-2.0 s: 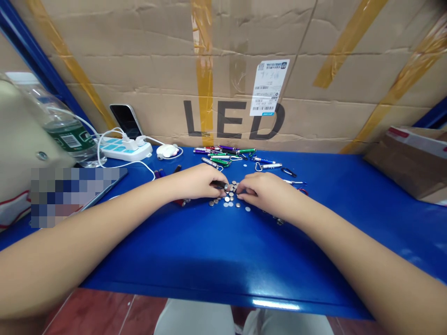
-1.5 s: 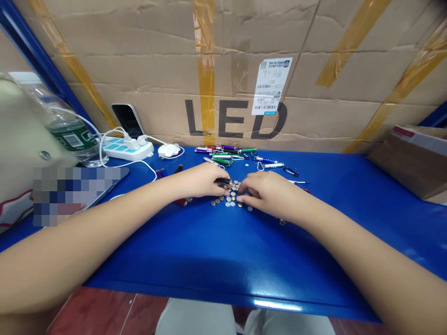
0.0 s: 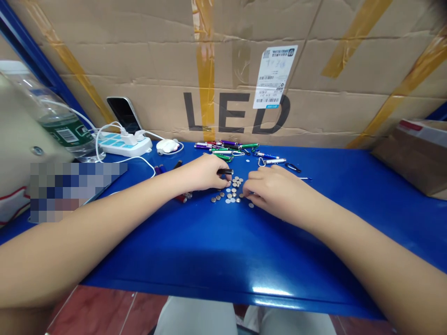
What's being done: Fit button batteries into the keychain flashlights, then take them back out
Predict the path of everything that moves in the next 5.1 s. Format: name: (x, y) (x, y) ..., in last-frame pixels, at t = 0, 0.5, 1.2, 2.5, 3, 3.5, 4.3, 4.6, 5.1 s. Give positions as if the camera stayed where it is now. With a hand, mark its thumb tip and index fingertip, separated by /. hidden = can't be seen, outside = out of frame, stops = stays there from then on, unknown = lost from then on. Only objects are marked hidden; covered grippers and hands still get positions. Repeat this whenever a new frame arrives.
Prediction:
black keychain flashlight: (224, 172) (223, 177) (228, 184) (221, 149) (229, 174) (232, 179) (233, 176) (233, 177) (236, 183)
silver button battery: (242, 195) (235, 180) (238, 182) hidden hidden hidden hidden hidden hidden
silver button battery: hidden hidden hidden (245, 195) (246, 196) (242, 178) (241, 173) (240, 175) hidden
left hand: (227, 182)/(227, 182) (226, 186)/(228, 187) (233, 196)/(233, 195) (226, 157)/(232, 156) (232, 179)/(233, 173) (236, 187)/(241, 183) (237, 184)/(241, 176) (236, 185)/(239, 178) (239, 191)/(243, 186)
right hand: (250, 193)/(247, 198) (243, 185)/(238, 186) (247, 184)/(243, 187) (247, 194)/(246, 195) (250, 193)/(245, 195) (250, 180)/(247, 178) (261, 183)/(258, 179) (274, 205)/(267, 208) (261, 192)/(259, 191)

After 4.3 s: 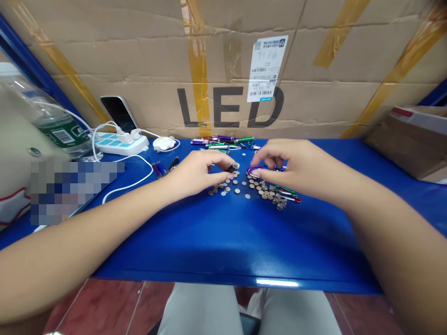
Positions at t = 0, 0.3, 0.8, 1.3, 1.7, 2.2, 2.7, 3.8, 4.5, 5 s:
black keychain flashlight: (229, 168) (229, 169) (231, 175) (234, 176) (229, 169) (229, 171) (229, 171) (231, 173) (233, 175) (233, 178)
silver button battery: hidden hidden (252, 177) (241, 174) (235, 167) hidden hidden hidden hidden hidden
silver button battery: hidden hidden hidden hidden (244, 186) (240, 170) (236, 168) (238, 171) (240, 172) hidden
silver button battery: hidden hidden hidden hidden hidden (248, 195) (248, 195) hidden (246, 197) (242, 177)
left hand: (233, 176)/(236, 169) (232, 177)/(235, 170) (235, 182)/(239, 178) (240, 184)/(241, 181) (233, 176)/(235, 172) (233, 177)/(236, 173) (233, 177)/(236, 173) (236, 179)/(238, 175) (236, 182)/(240, 175) (238, 185)/(242, 183)
right hand: (256, 173)/(253, 170) (269, 195)/(263, 198) (256, 182)/(254, 181) (242, 177)/(239, 174) (244, 185)/(242, 182) (243, 172)/(243, 172) (247, 175)/(243, 168) (252, 192)/(246, 193) (253, 195)/(248, 201) (243, 174)/(245, 180)

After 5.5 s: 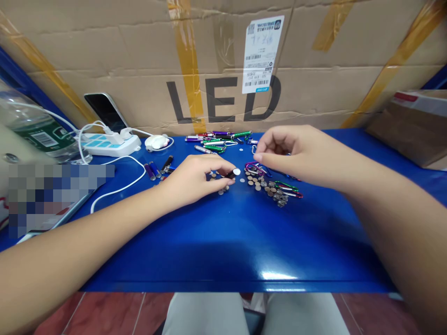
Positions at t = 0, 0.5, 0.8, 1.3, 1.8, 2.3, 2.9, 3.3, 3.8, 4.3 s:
black keychain flashlight: (229, 174) (229, 173) (230, 171) (227, 170) (228, 166) (226, 166) (227, 165) (231, 156) (217, 154) (219, 154)
silver end cap with ring: hidden hidden (249, 159) (243, 164) (239, 166) (239, 164) (238, 163) (242, 153) (225, 150) (229, 153)
left hand: (233, 181)/(238, 175) (233, 180)/(236, 174) (233, 179)/(238, 173) (233, 176)/(242, 168) (230, 172)/(236, 165) (231, 169)/(236, 165) (233, 170)/(236, 169) (234, 161)/(237, 157) (224, 151)/(227, 156) (230, 156)/(229, 161)
right hand: (256, 160)/(256, 162) (271, 175)/(262, 182) (251, 162)/(252, 164) (247, 166)/(250, 166) (243, 165)/(245, 171) (237, 160)/(242, 169) (240, 160)/(249, 170) (257, 143)/(257, 151) (281, 152)/(283, 157) (289, 169)/(296, 175)

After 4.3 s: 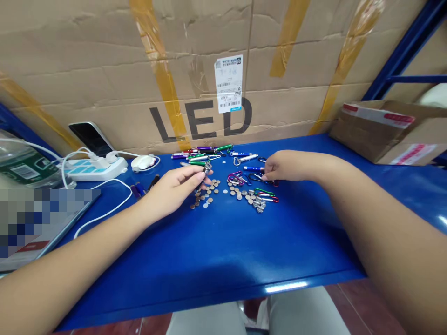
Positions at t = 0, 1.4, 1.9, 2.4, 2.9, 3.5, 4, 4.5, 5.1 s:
black keychain flashlight: (200, 171) (203, 198) (199, 200) (203, 192) (200, 186) (205, 186) (198, 176) (188, 159) (180, 161)
silver end cap with ring: (208, 169) (210, 200) (205, 204) (213, 188) (209, 182) (213, 182) (208, 172) hidden hidden
black carabiner clip: (263, 176) (222, 198) (220, 191) (220, 178) (221, 172) (217, 175) (217, 170) hidden hidden
left hand: (208, 173)/(211, 176) (211, 194)/(220, 197) (210, 194)/(217, 194) (220, 195)/(210, 203) (217, 186)/(211, 202) (220, 185)/(214, 202) (212, 174)/(207, 189) (190, 161)/(191, 157) (163, 186)/(171, 188)
right hand: (266, 177)/(273, 182) (232, 204)/(240, 211) (223, 196)/(232, 201) (223, 186)/(230, 190) (222, 180)/(234, 186) (217, 184)/(231, 189) (219, 176)/(233, 185) (237, 162)/(243, 169) (240, 185)/(236, 187)

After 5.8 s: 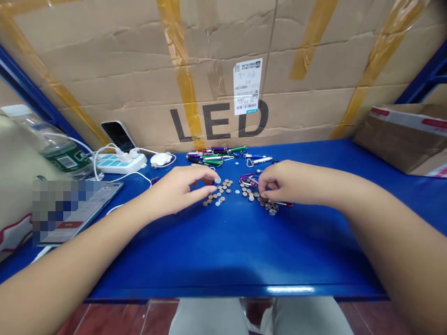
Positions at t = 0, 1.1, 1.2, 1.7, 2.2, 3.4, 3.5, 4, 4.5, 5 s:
blue keychain flashlight: (210, 181) (224, 199) (223, 197) (222, 196) stops
silver button battery: hidden (245, 197) (242, 188) (229, 193) (228, 191) hidden hidden hidden hidden hidden
silver button battery: hidden hidden hidden hidden hidden hidden hidden (237, 193) (228, 193) (228, 192)
left hand: (215, 187)/(218, 182) (227, 206)/(231, 201) (227, 204)/(231, 198) (228, 200)/(230, 196) (226, 199)/(228, 192) (226, 197)/(229, 190) (226, 198)/(228, 190) (227, 200)/(229, 192) stops
right hand: (270, 194)/(265, 201) (253, 196)/(251, 199) (245, 192)/(244, 192) (233, 194)/(230, 192) (248, 199)/(245, 199) (240, 193)/(238, 193) (242, 193)/(239, 193) (243, 192)/(240, 196) (232, 192)/(234, 194) (246, 190)/(243, 190)

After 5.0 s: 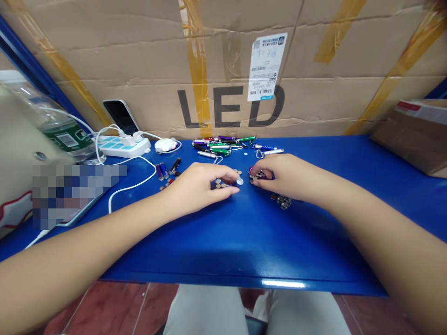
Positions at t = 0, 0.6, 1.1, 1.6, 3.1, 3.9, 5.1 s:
blue keychain flashlight: (232, 182) (231, 183) (231, 180) (237, 177) (234, 168) (222, 166) (220, 177)
silver end cap with ring: hidden hidden (284, 196) (243, 170) (243, 167) (237, 165) (233, 172)
blue carabiner clip: hidden hidden hidden hidden hidden (285, 169) (245, 180)
silver button battery: (252, 181) (239, 181) (239, 179) hidden hidden hidden hidden
left hand: (238, 190)/(240, 184) (236, 189)/(240, 184) (238, 189)/(239, 182) (237, 184)/(243, 178) (231, 170)/(240, 163) (230, 168)/(235, 163) (239, 178)/(239, 177)
right hand: (257, 180)/(253, 181) (243, 182)/(240, 179) (292, 191)/(293, 199) (244, 171)/(244, 173) (245, 163)/(246, 182) (286, 172)/(292, 176) (239, 185)/(246, 196)

